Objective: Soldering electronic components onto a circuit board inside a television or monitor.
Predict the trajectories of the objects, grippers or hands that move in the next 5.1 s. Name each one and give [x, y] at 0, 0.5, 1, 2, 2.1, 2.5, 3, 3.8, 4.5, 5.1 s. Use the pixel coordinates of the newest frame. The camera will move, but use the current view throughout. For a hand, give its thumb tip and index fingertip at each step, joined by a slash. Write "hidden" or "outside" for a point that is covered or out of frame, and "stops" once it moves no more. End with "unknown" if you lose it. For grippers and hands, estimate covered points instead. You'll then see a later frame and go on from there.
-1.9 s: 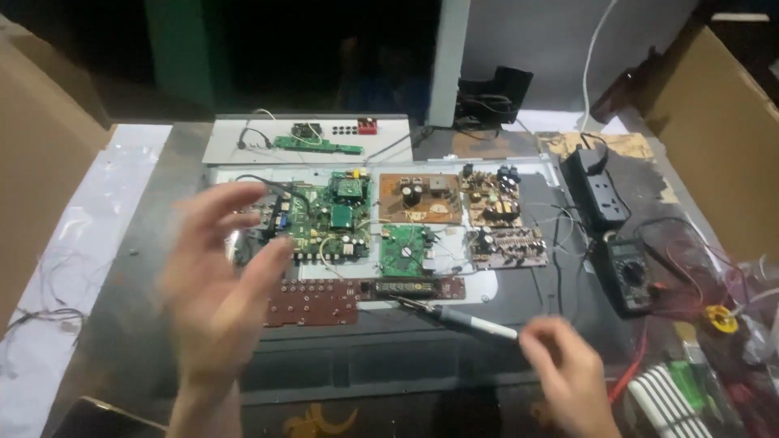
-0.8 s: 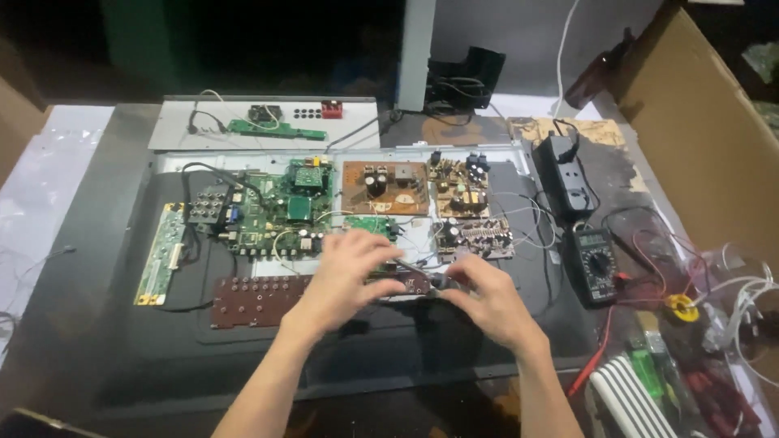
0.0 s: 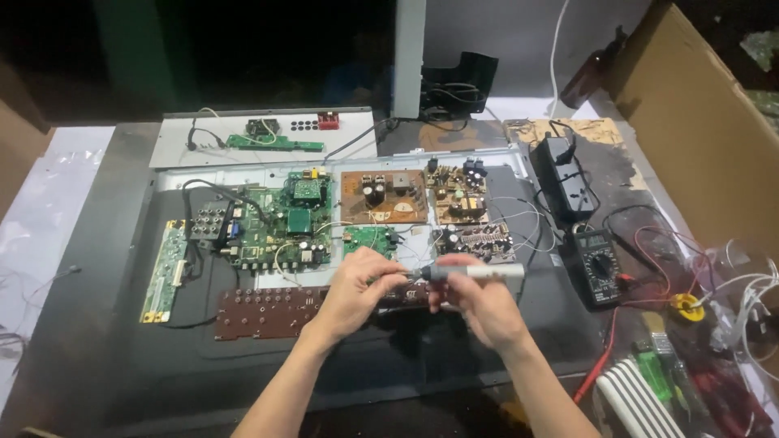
white and grey soldering iron: [460, 273] [460, 258] [459, 259] [466, 258] [465, 257] [464, 257] [472, 253] [472, 256] [472, 259] [479, 265]
small square green circuit board: [369, 242] [369, 242] [369, 242] [366, 254] [366, 254] [367, 256] stops
left hand: [402, 277]/[405, 273] [380, 277]/[373, 261] [378, 271]/[364, 277] [348, 254]/[347, 238] [349, 254]/[348, 235] [349, 254]/[350, 240] [346, 249]/[347, 242] [359, 264]/[354, 257] [375, 308]/[367, 292] [373, 310]/[367, 296]
right hand: [450, 279]/[440, 256] [456, 252]/[449, 248] [453, 253]/[447, 253] [458, 253]/[447, 246] [458, 254]/[448, 247] [456, 253]/[445, 247] [467, 247]/[453, 243] [468, 246]/[455, 246] [465, 246]/[451, 249] [474, 253]/[460, 253]

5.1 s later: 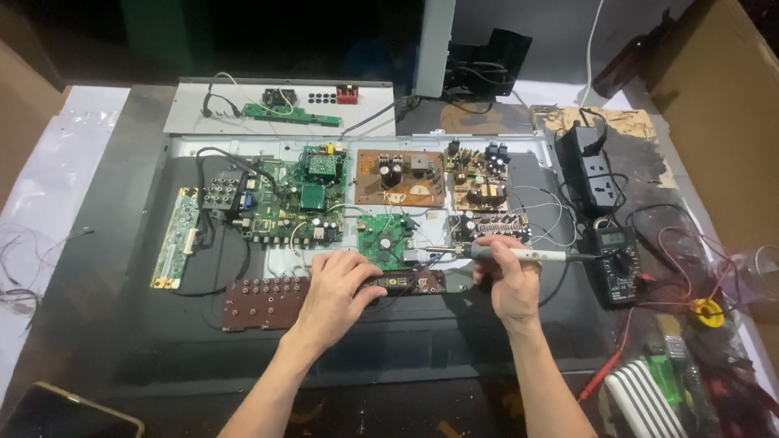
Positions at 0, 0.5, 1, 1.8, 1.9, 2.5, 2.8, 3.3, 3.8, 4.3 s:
white and grey soldering iron: [498, 253] [491, 253] [487, 255] [487, 253] [487, 251] [484, 253] [475, 258] [517, 263] stops
left hand: [385, 291]/[379, 277] [387, 292]/[381, 276] [387, 290]/[382, 274] [385, 286]/[378, 269] [377, 269]/[371, 253] [372, 237]/[372, 224] [371, 235]/[369, 224] [416, 269]/[412, 267] [430, 274]/[421, 268] [422, 271]/[417, 271]
right hand: [494, 240]/[479, 239] [484, 244]/[474, 237] [481, 245]/[469, 239] [482, 246]/[470, 239] [483, 245]/[472, 239] [481, 247]/[468, 240] [470, 251]/[459, 244] [522, 249]/[500, 255] [512, 252]/[494, 258] [516, 252]/[498, 258]

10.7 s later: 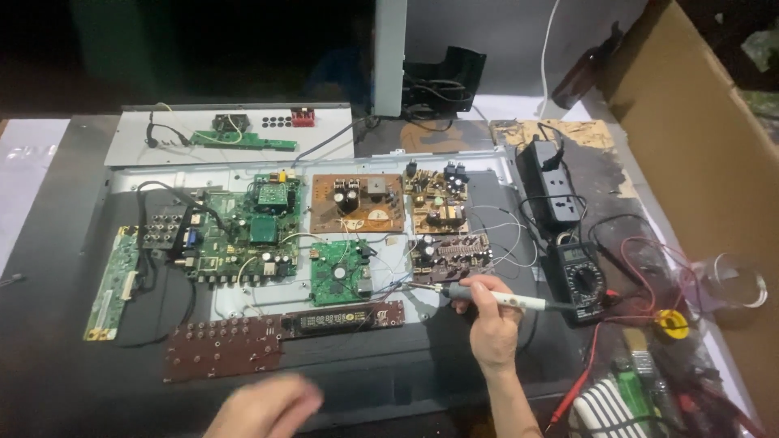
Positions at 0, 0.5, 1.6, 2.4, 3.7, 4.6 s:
white and grey soldering iron: [478, 296] [473, 297] [480, 298] [484, 291] [500, 291] [492, 291]
thin blue wires: [389, 290] [386, 292] [383, 293] [393, 285] [401, 276] [402, 279]
left hand: [308, 432]/[308, 424] [380, 318]/[362, 302] [373, 313]/[362, 309] [386, 301]/[379, 299] [394, 284]/[394, 278] [393, 286]/[393, 284]
right hand: [477, 287]/[462, 287] [466, 287]/[457, 285] [473, 288]/[461, 288] [473, 285]/[461, 289] [502, 281]/[489, 280] [491, 283]/[478, 281]

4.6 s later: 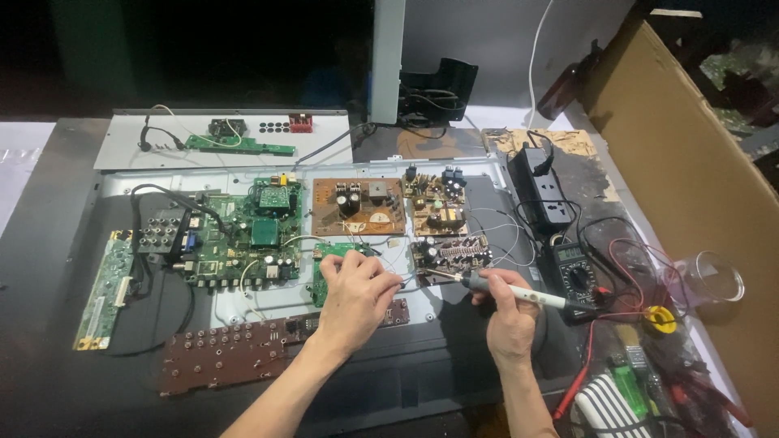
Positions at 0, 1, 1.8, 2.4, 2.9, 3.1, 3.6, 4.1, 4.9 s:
thin blue wires: [405, 279] [405, 280] [424, 272] [421, 268] [426, 267] [424, 266] [424, 268] [419, 267] [415, 266]
left hand: [397, 286]/[398, 284] [397, 285]/[395, 284] [418, 265]/[409, 267] [407, 266]/[407, 273] [421, 269]/[419, 264] [420, 271]/[416, 268] [422, 272]/[418, 265] [417, 266]/[411, 262] [410, 264]/[418, 255]

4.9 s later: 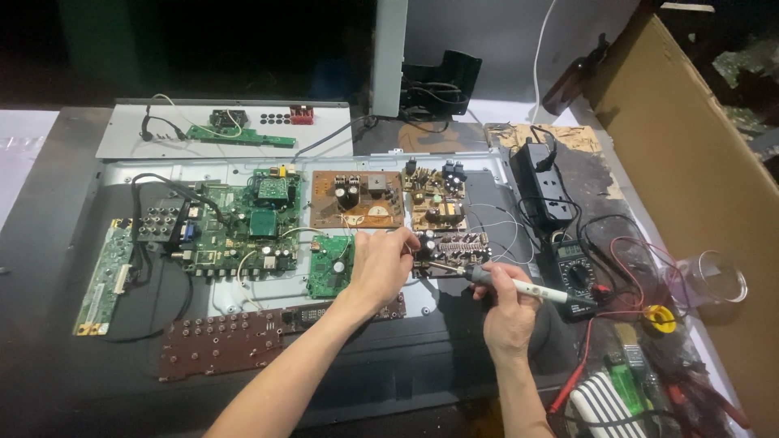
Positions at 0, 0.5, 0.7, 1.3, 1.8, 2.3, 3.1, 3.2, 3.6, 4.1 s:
white and grey soldering iron: [500, 281] [501, 282] [499, 280] [468, 282] [477, 289] stops
thin blue wires: [414, 259] [389, 280] [389, 280] [389, 280] [392, 281] [391, 285] stops
left hand: [408, 257]/[417, 249] [367, 229]/[378, 221] [319, 238]/[321, 230] [346, 279]/[346, 273] [392, 303]/[375, 299] [382, 295]/[375, 296] [329, 252]/[335, 251] [325, 256]/[335, 256] [367, 281]/[355, 283] [381, 307]/[369, 292]
right hand: [497, 266]/[482, 267] [500, 268]/[484, 269] [497, 270]/[484, 269] [467, 271]/[453, 271] [477, 275]/[461, 280] [469, 276]/[453, 284] [476, 280]/[464, 285] stops

